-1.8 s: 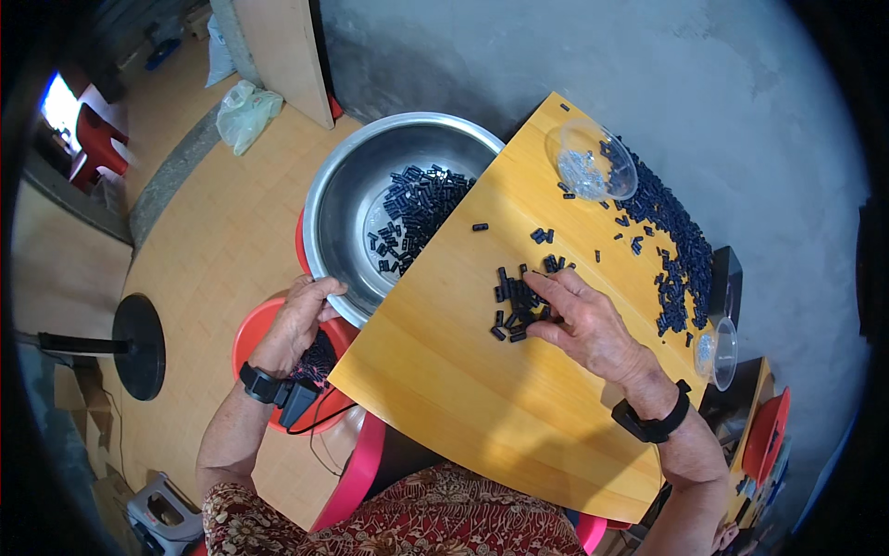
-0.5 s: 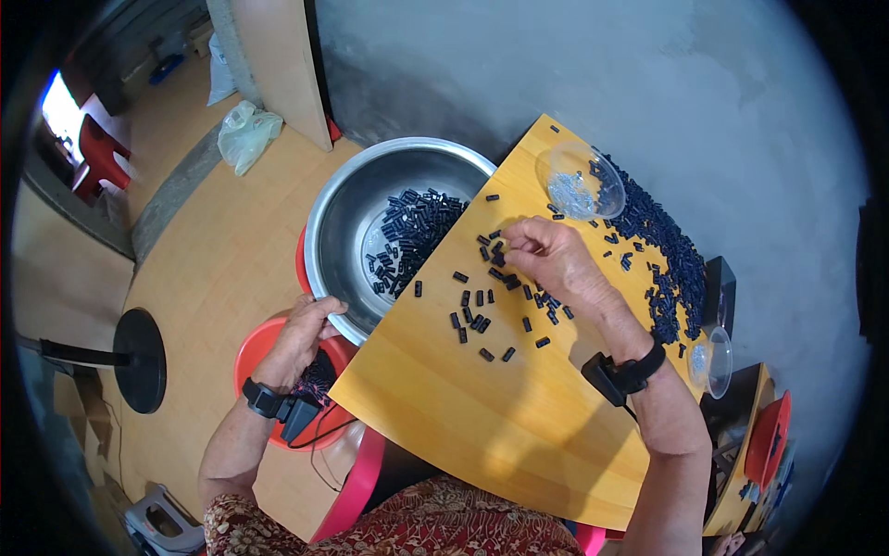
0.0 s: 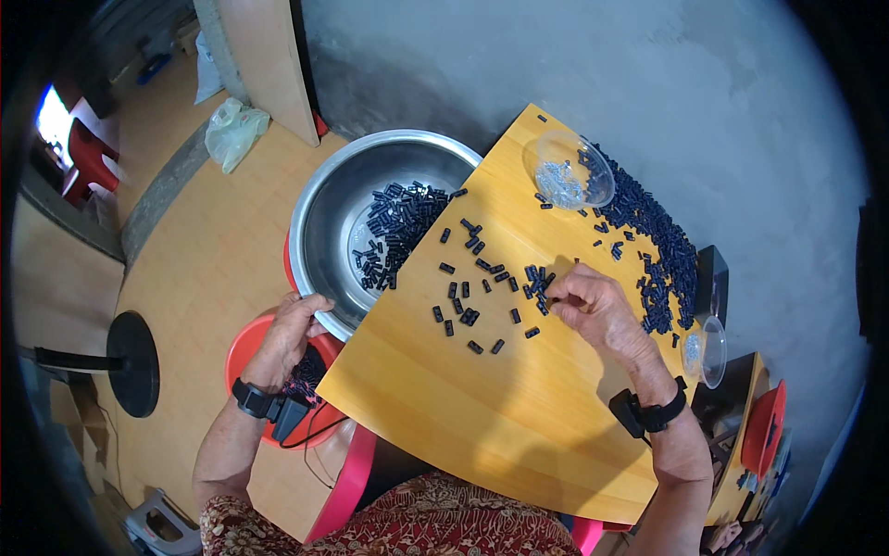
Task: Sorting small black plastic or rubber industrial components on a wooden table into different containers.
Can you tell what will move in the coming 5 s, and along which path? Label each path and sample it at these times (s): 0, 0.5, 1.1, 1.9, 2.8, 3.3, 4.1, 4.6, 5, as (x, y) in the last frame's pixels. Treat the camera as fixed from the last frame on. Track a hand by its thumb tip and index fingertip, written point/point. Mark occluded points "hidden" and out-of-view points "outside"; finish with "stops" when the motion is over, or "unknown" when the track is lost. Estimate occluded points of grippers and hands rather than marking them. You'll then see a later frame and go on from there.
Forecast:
right hand: (558, 310)/(556, 298) (541, 322)/(540, 314) (568, 306)/(578, 305) (533, 414)/(561, 341) (511, 357)/(549, 264) (478, 356)/(502, 257) (487, 300)/(484, 280) (492, 287)/(496, 284) (591, 280)/(596, 283)

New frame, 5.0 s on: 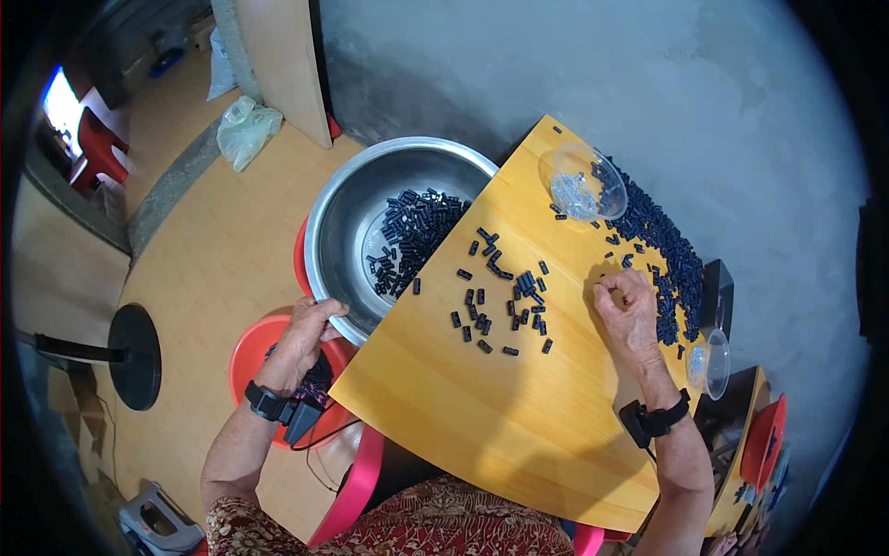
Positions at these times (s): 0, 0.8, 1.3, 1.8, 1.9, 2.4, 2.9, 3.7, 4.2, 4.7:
stainless steel basin: (404, 240) (405, 242) (402, 242) (407, 240) (402, 241) (400, 243) (361, 235) (244, 267) (253, 266) (266, 262)
batch of small black components: (503, 296) (496, 295) (477, 288) (420, 255) hidden hidden hidden hidden hidden hidden
left hand: (342, 303)/(345, 300) (346, 304)/(349, 302) (346, 304)/(350, 302) (350, 305)/(354, 308) (347, 308)/(350, 312) (349, 308)/(350, 311) (318, 300)/(326, 296) (258, 314)/(258, 314) (272, 304)/(272, 304) (308, 299)/(317, 299)
right hand: (602, 290)/(606, 294) (492, 357)/(523, 267) (462, 317)/(475, 240) (407, 209)/(423, 175) (416, 191)/(429, 169) (432, 367)/(409, 304) (480, 348)/(470, 303) (519, 394)/(510, 351) (519, 396)/(513, 354) (515, 408)/(516, 366)

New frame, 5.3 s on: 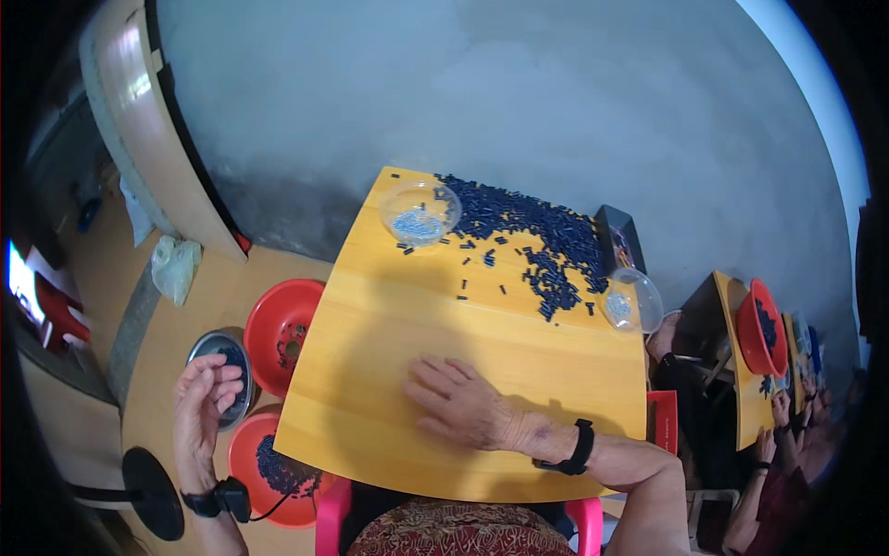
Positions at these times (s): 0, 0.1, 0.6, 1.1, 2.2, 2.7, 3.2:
small cluster of black components: (551, 289) (551, 289) (551, 289) (535, 279) (520, 307) stops
left hand: (207, 367)/(218, 359) (207, 383)/(219, 374) (395, 413)/(403, 399) (455, 438)/(464, 429) (472, 374)/(472, 365) (476, 351)/(477, 332) (478, 363)/(477, 339)
right hand: (424, 420)/(411, 386) (466, 406)/(458, 373) (562, 358)/(574, 323) (515, 317)/(531, 281) (508, 363)/(517, 321) (545, 342)/(549, 328) (523, 335)/(528, 330)

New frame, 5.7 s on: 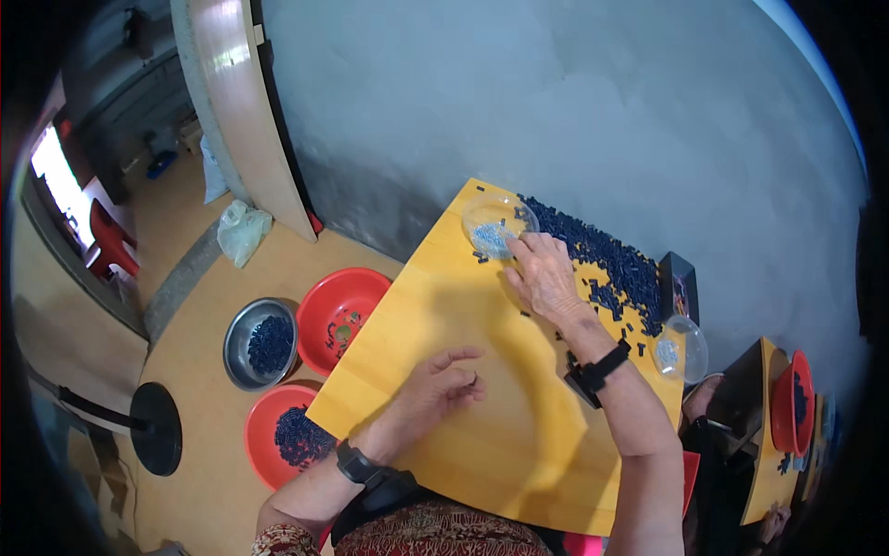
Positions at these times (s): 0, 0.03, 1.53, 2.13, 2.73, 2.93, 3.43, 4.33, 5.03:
wide clear plastic bowl of small translucent parts: (499, 227) (501, 227) (516, 330) (528, 336) (526, 341) (508, 348) (420, 278) (469, 252) (469, 252)
handful of small translucent parts: hidden hidden hidden (507, 367) (540, 355) (551, 351) (577, 339) (613, 333) (516, 230)
left hand: (469, 373)/(478, 368) (468, 373)/(477, 367) (478, 333)/(475, 328) (493, 329)/(493, 340) (491, 336)/(488, 350) (473, 346)/(478, 353) (380, 295)/(385, 302) (427, 277)/(429, 298) (447, 325)/(456, 325)
right hand: (515, 269)/(516, 253) (513, 262)/(514, 247) (486, 356)/(493, 347) (505, 346)/(502, 357) (498, 347)/(518, 367) (551, 294)/(555, 331) (595, 288)/(582, 321) (635, 292)/(619, 319) (527, 180)/(519, 209)

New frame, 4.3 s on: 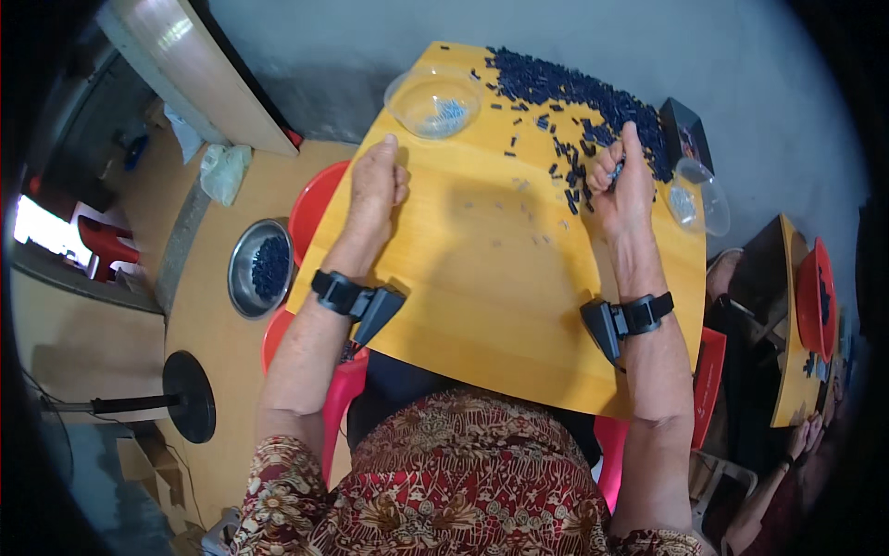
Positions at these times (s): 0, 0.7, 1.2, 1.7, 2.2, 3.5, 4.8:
handful of small translucent parts: (615, 172) (479, 68) hidden hidden hidden hidden hidden
left hand: (390, 136)/(397, 157) (420, 180)/(433, 182) (416, 180)/(432, 180) (409, 203)/(431, 206) (370, 228)/(398, 221) (448, 269)/(472, 265) (489, 284)/(506, 284)
right hand: (633, 124)/(620, 156) (481, 16)/(479, 46) (489, 37)/(482, 71) (575, 169)/(570, 200) (566, 437)/(559, 431) (482, 410)/(489, 382) (538, 411)/(533, 387)

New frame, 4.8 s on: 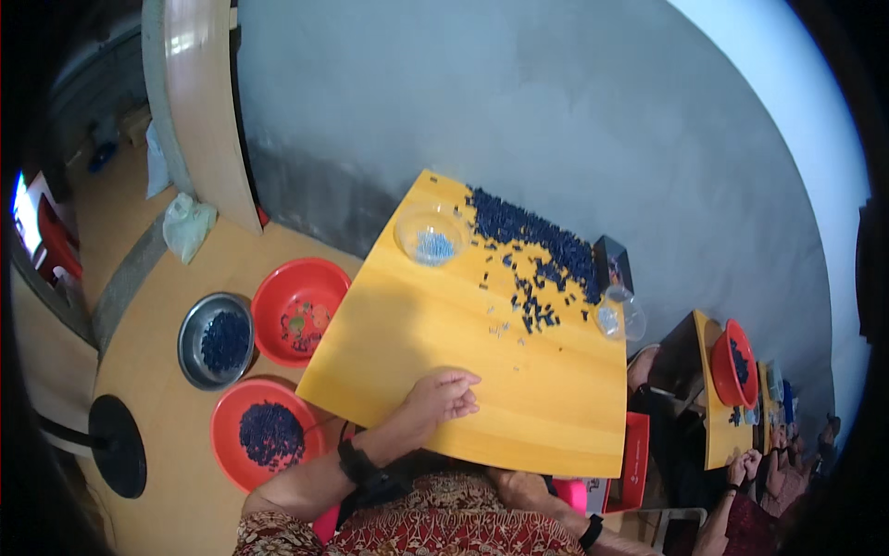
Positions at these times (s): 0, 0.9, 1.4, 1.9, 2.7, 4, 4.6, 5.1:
single small black component: hidden hidden hidden hidden (447, 392) hidden (493, 431) hidden
left hand: (465, 382)/(476, 382) (456, 377)/(469, 378) (455, 378)/(468, 379) (454, 378)/(467, 378) (456, 367)/(474, 375) (505, 379)/(530, 394) (482, 381)/(510, 390) (480, 370)/(518, 385)
right hand: (498, 483)/(491, 464) (501, 487)/(491, 479) (510, 492)/(503, 483) (517, 489)/(509, 475) (548, 386)/(544, 379) (508, 412)/(509, 405) (500, 394)/(503, 386) (496, 435)/(499, 417)

